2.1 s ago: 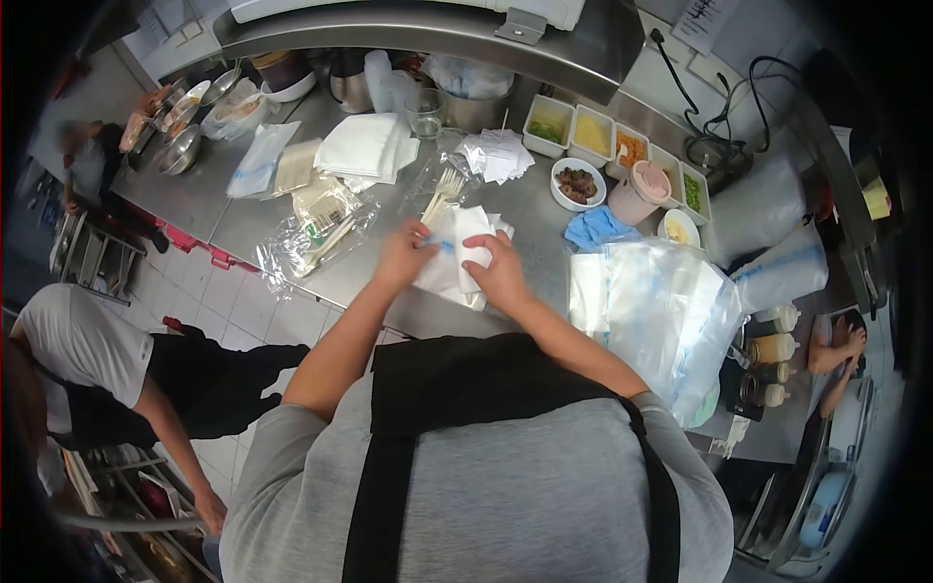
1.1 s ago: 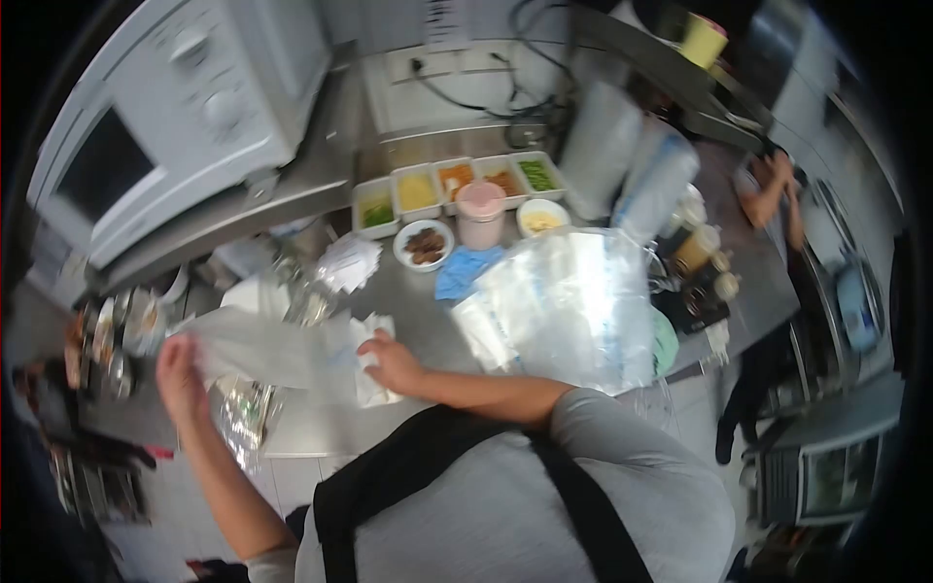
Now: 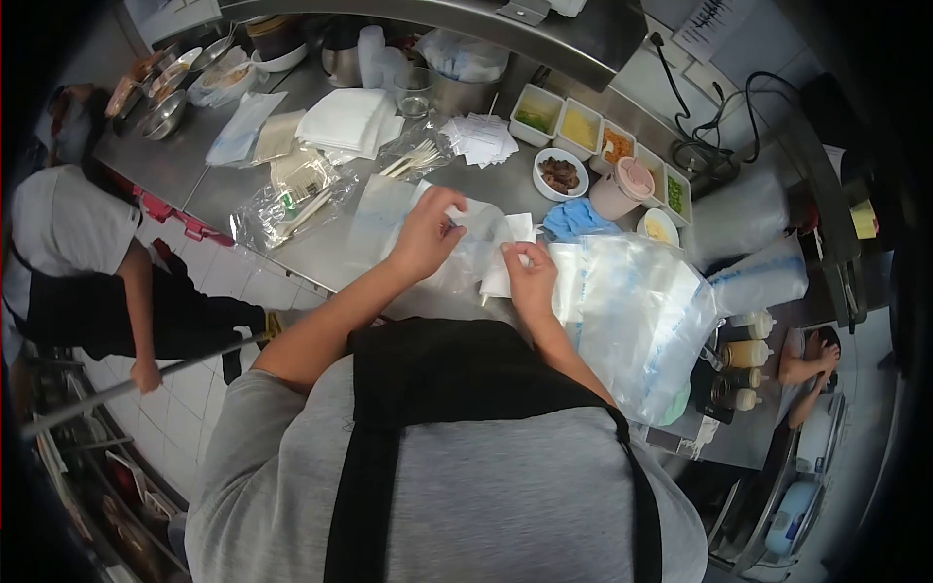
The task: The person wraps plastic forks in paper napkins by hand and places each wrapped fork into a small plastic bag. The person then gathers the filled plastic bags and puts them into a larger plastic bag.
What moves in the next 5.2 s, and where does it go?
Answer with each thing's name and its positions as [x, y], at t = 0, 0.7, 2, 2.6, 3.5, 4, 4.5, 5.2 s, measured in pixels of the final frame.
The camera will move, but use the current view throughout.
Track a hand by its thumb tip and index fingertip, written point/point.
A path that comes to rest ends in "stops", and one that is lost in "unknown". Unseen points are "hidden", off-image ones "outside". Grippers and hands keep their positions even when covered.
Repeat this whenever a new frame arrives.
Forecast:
cutlery wrapped in white napkin: [510, 255] [519, 287] [516, 279] [476, 268] [442, 316] [411, 328] [546, 280] [546, 280]
clear plastic bag with blue stripe: [469, 251] [504, 273] [532, 279] [502, 261] [470, 318] [455, 354] [502, 275] [548, 298]
left hand: [462, 227]/[460, 218] [466, 261]/[496, 224] [541, 214]/[546, 209] [475, 225]/[480, 225] [408, 266]/[443, 273] [381, 323]/[401, 281] [568, 250]/[588, 235] [548, 338]/[581, 305]
right hand: [506, 248]/[510, 251] [514, 290]/[506, 267] [523, 315]/[515, 289] [493, 296]/[474, 280] [453, 392]/[426, 355] [497, 485]/[499, 418] [669, 444]/[684, 399] [682, 424]/[684, 418]

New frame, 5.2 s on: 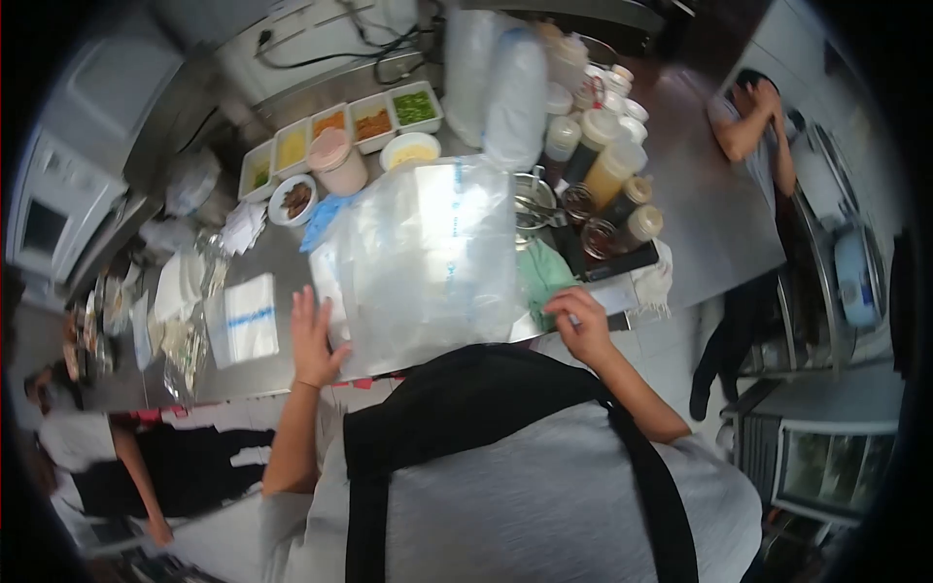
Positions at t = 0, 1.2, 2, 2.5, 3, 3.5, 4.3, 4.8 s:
left hand: [341, 338]/[329, 298] [348, 293]/[306, 264] [314, 333]/[301, 318] [318, 333]/[306, 328] [280, 352]/[276, 350] [193, 370]/[189, 362] [184, 365]/[166, 354] [209, 378]/[185, 365]
right hand: [560, 314]/[551, 308] [538, 309]/[534, 275] [505, 253]/[489, 217] [341, 275]/[303, 257] [309, 345]/[272, 330] [207, 327]/[198, 322] [209, 304]/[209, 307] [197, 304]/[197, 307]

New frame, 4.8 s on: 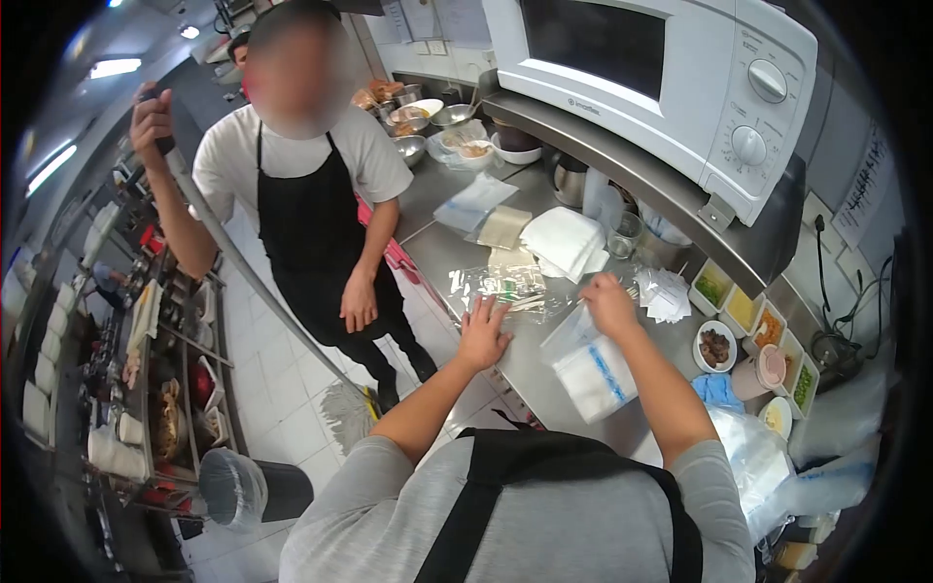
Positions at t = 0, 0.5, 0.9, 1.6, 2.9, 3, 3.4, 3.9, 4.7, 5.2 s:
white plastic fork: [605, 300] [596, 306] [599, 315] [585, 310] hidden hidden [613, 298] [582, 378] [600, 381] [624, 379]
white plastic spoon: hidden hidden hidden hidden [520, 305] [533, 304] [594, 308] [576, 383] [595, 385] [620, 386]
left hand: [511, 339]/[507, 303] [503, 346]/[488, 310] [570, 404]/[590, 358] [522, 362]/[518, 325] [502, 317]/[488, 288] [502, 318]/[486, 288] [534, 308]/[518, 274] [561, 356]/[576, 364] [595, 366]/[595, 359] [536, 252]/[547, 239]
right hand: [590, 300]/[585, 300] [627, 295]/[618, 291] [633, 305]/[623, 307] [610, 307]/[608, 304] [540, 310]/[538, 301] [553, 309]/[554, 303] [624, 325]/[622, 334] [593, 386]/[594, 372] [604, 401]/[607, 381] [632, 395]/[633, 382]

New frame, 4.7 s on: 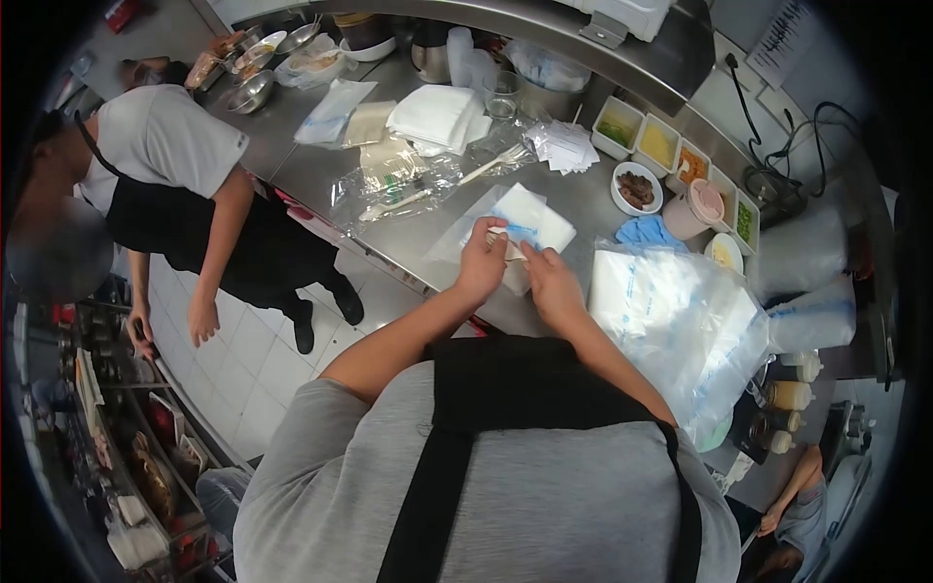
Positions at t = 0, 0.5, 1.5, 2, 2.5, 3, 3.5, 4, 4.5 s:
white plastic fork: [516, 248] [543, 239] [574, 259] [576, 229] [559, 238] [559, 218] [491, 236] hidden hidden
white plastic spoon: [512, 254] [542, 248] [555, 270] [560, 238] [555, 240] [556, 220] [488, 241] hidden hidden
white paper napkin: hidden [440, 109] [440, 109] [442, 108] [465, 97] [492, 249] [493, 248] [495, 224] [498, 219]
left hand: [506, 233]/[504, 226] [407, 135]/[416, 119] [411, 126]/[415, 121] [411, 125]/[415, 120] [443, 114]/[445, 107] [468, 293]/[481, 282] [473, 266]/[478, 256] [481, 220]/[479, 207] [487, 224]/[484, 207]
right hand: [528, 268]/[524, 245] [557, 254]/[555, 241] [567, 287]/[554, 283] [589, 247]/[588, 235] [568, 254]/[574, 235] [566, 232]/[568, 226] [501, 250]/[506, 239] [510, 222]/[513, 216] [509, 222]/[507, 207]

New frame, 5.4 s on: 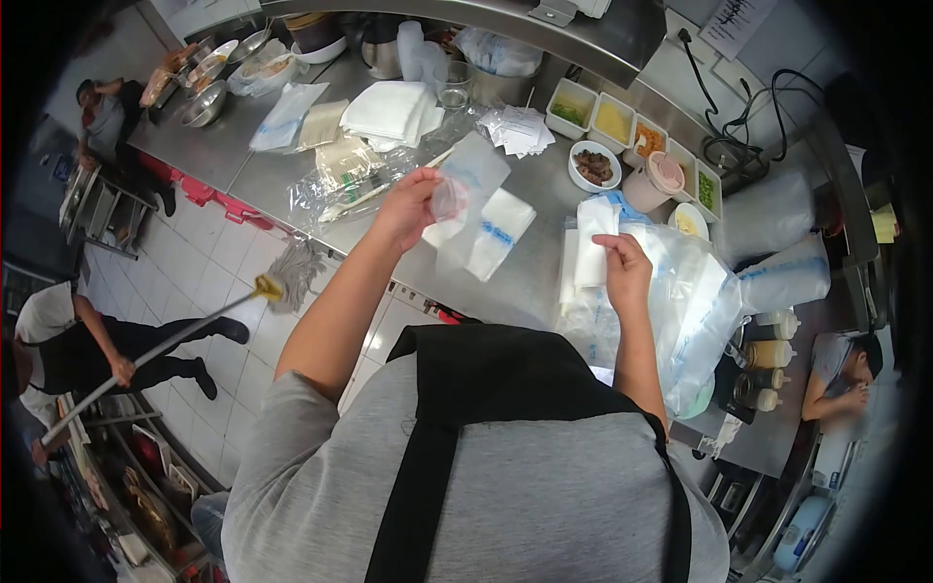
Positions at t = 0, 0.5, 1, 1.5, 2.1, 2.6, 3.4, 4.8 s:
white paper napkin: [593, 240] [666, 277] [673, 293] [608, 276] [547, 279] [514, 246] [575, 245] [475, 285]
clear plastic bag with blue stripe: [466, 197] [420, 165] [420, 165] [420, 165] [426, 180] [491, 265] [522, 238] [501, 273]
left hand: [439, 177]/[444, 173] [567, 204]/[571, 200] [594, 217]/[597, 197] [432, 205]/[429, 210] [446, 225]/[446, 226] [489, 249]/[493, 248] [496, 201]/[535, 187] [481, 224]/[486, 230]
right hand: [612, 250]/[599, 239] [680, 295]/[670, 278] [687, 309]/[678, 292] [627, 284]/[614, 272] [561, 287]/[545, 275] [483, 280]/[498, 275] [566, 240]/[577, 242] [497, 300]/[484, 281]

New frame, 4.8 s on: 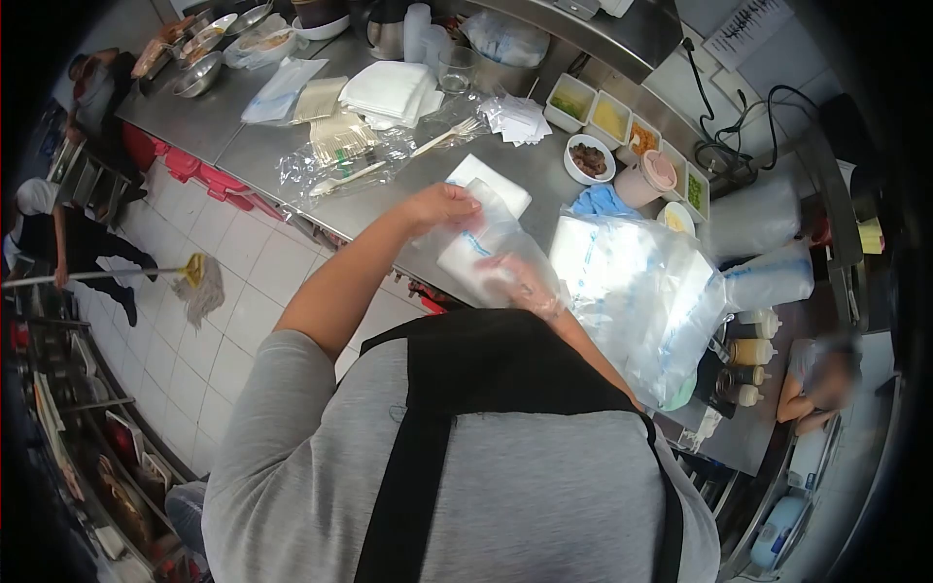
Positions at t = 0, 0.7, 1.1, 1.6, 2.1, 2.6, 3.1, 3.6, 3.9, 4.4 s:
white paper napkin: [472, 265] [449, 262] [507, 215] [557, 262] [568, 218] stops
clear plastic bag with blue stripe: [499, 255] [486, 255] [532, 226] [560, 274] [590, 259] stops
folded stack of white bags with blue stripe: [488, 194] [488, 194] [488, 194] [488, 194] [488, 194] [488, 194] [467, 194] [483, 165] stops
white paper napkin: [385, 87] [385, 87] [385, 87] [385, 87] [385, 87] [385, 87] [395, 85] [395, 85] [396, 86] [459, 223]
left hand: [478, 206]/[482, 213] [444, 236]/[440, 230] [492, 171]/[493, 167] [583, 209]/[590, 195] [377, 168]/[376, 160] [375, 113]/[382, 98] [374, 108]/[378, 100] [375, 106]/[377, 101] [384, 73]/[377, 69] [458, 274]/[467, 262]
right hand: [493, 282]/[479, 263] [470, 298]/[453, 260] [573, 330]/[616, 258] [546, 274]/[563, 232] [524, 205]/[527, 193] [513, 252]/[522, 217] [481, 256]/[469, 227] [487, 220]/[480, 187] [487, 214]/[488, 179] [528, 195]/[533, 174]

